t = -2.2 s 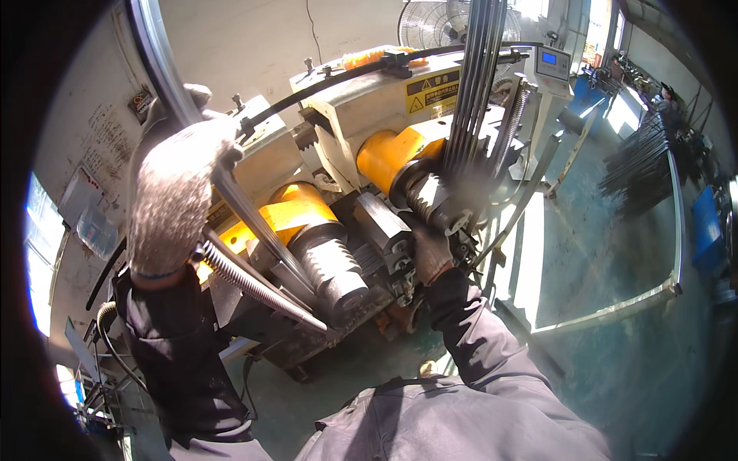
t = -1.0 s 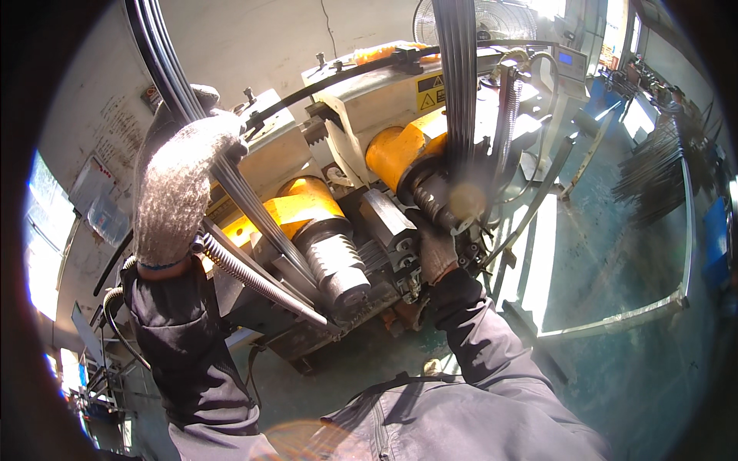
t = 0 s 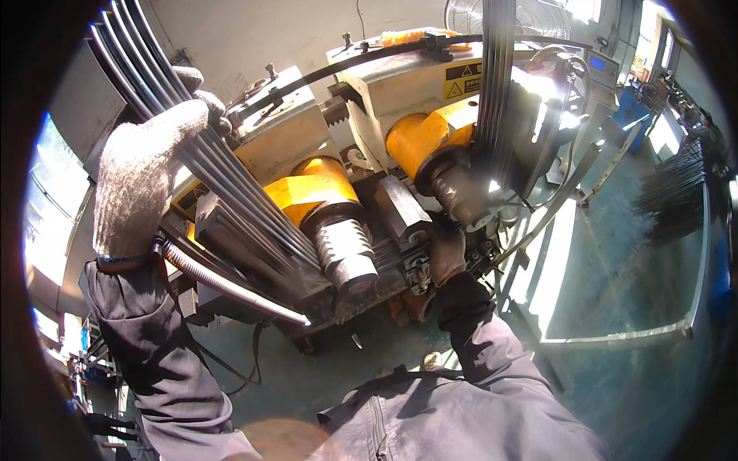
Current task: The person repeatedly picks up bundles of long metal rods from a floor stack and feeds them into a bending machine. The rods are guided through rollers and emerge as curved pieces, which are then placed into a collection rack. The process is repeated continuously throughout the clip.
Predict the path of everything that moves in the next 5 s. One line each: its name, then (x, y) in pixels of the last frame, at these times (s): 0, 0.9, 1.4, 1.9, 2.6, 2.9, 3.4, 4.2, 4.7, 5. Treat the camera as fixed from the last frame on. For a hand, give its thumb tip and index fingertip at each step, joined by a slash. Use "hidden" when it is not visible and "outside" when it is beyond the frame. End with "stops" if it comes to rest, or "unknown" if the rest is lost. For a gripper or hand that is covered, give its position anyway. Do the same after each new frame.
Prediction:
bundle of long metal rods: (387, 254) (394, 252) (466, 295) (683, 363) (699, 250) hidden hidden hidden hidden hidden
left hand: (193, 121)/(196, 92) (176, 118)/(188, 109) (126, 303)/(109, 250) (458, 419)/(470, 415) (529, 424)/(523, 417) outside outside outside outside outside
right hand: (428, 229)/(423, 218) (422, 233)/(413, 221) (460, 267)/(458, 258) (679, 350)/(679, 346) (699, 263)/(696, 265) (552, 378)/(553, 371) outside/(359, 454) outside outside outside

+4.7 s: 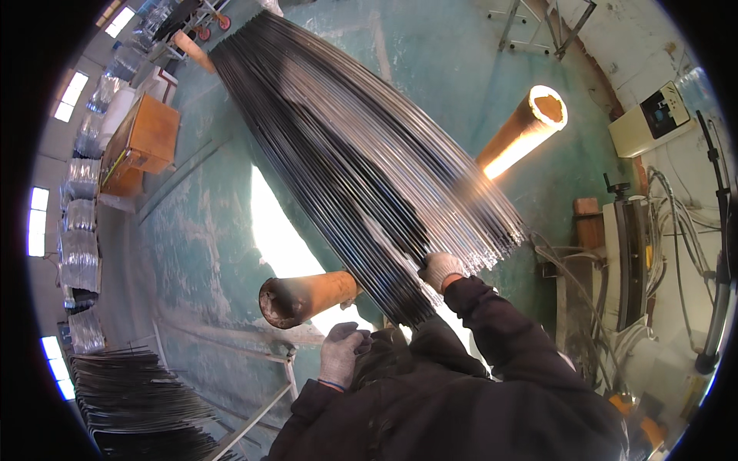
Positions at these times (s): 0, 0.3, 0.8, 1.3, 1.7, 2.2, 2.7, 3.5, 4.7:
bundle of long metal rods: (352, 173) (362, 200) (404, 334) (525, 452) outside (615, 450) (608, 451) (608, 454) outside
left hand: (358, 334)/(356, 325) (371, 319)/(372, 310) (397, 297)/(402, 298) (564, 378)/(569, 375) (648, 417)/(656, 407) (670, 326)/(666, 332) (659, 339)/(655, 341) (660, 346)/(658, 347) (667, 199)/(668, 198)
right hand: (420, 272)/(427, 268) (430, 296)/(446, 294) (479, 441)/(482, 443) outside outside outside (604, 458)/(602, 458) outside (515, 432)/(511, 432)

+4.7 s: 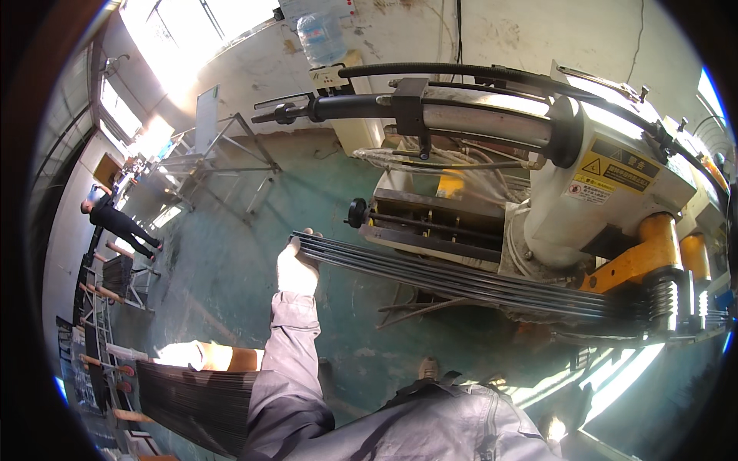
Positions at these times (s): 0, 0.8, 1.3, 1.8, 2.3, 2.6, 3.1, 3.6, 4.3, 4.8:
bundle of long metal rods: (680, 309) (672, 326) (628, 356) (632, 318) (649, 314) (645, 309) (662, 315) (680, 323) stops
left hand: (297, 238)/(302, 229) (273, 239)/(296, 230) (467, 327)/(463, 318) (483, 324)/(491, 314) (430, 279)/(437, 270) (434, 272)/(427, 269) (529, 140)/(506, 119) (717, 133)/(700, 123) unknown
right hand: (549, 411)/(546, 415) (553, 388)/(546, 395) (576, 388)/(575, 394) (591, 380)/(586, 384) (672, 326)/(664, 318) (670, 312)/(664, 307) (668, 305)/(666, 297) (675, 301)/(674, 291) (669, 304)/(671, 290) (673, 299)/(672, 291)

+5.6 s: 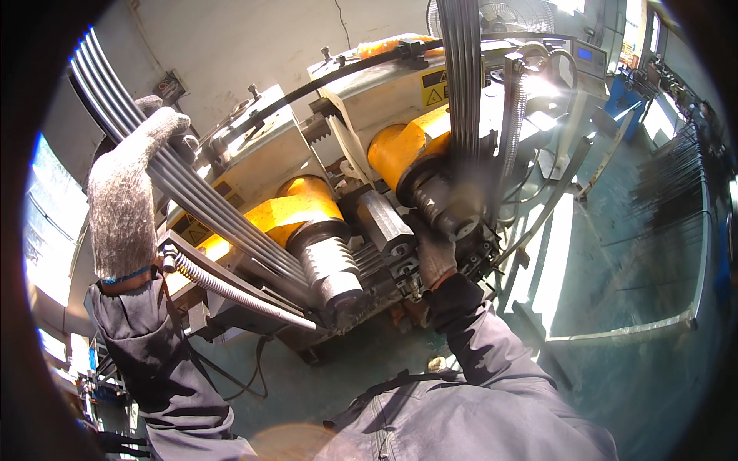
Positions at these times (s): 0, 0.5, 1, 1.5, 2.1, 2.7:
bundle of long metal rods: (372, 263) (376, 267) (376, 264) (379, 268) (635, 360) (700, 268)
left hand: (161, 130)/(175, 117) (158, 150)/(160, 128) (155, 159)/(155, 138) (157, 151)/(158, 132) (324, 441)/(334, 427) (542, 395)/(540, 386)
right hand: (409, 225)/(409, 217) (411, 237)/(405, 226) (416, 249)/(404, 232) (409, 247)/(398, 229) (633, 342)/(635, 337) (704, 274)/(705, 272)

